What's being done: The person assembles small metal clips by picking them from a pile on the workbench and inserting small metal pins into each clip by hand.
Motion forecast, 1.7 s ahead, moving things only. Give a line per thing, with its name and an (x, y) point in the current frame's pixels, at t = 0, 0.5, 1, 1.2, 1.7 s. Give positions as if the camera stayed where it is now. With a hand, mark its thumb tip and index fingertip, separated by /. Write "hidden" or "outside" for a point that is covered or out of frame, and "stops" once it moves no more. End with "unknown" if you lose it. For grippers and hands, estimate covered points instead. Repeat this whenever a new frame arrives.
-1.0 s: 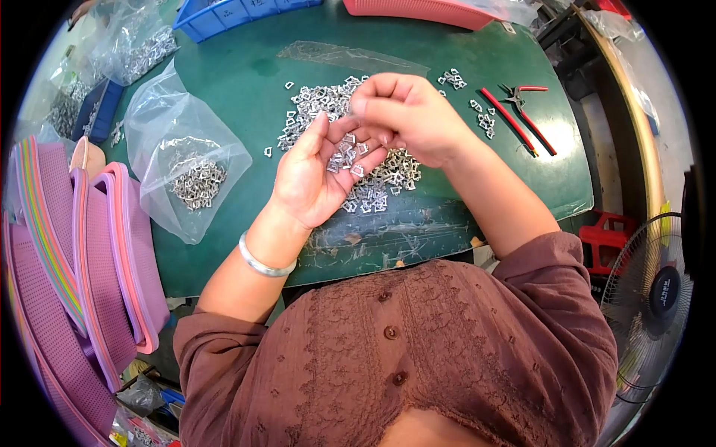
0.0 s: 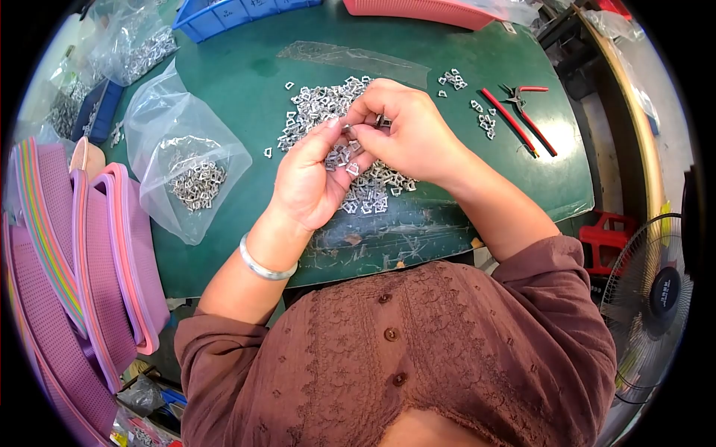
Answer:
left hand: (332, 119)/(354, 115) (330, 120)/(349, 116) (304, 109)/(343, 101) (309, 111)/(343, 101) (331, 119)/(350, 118)

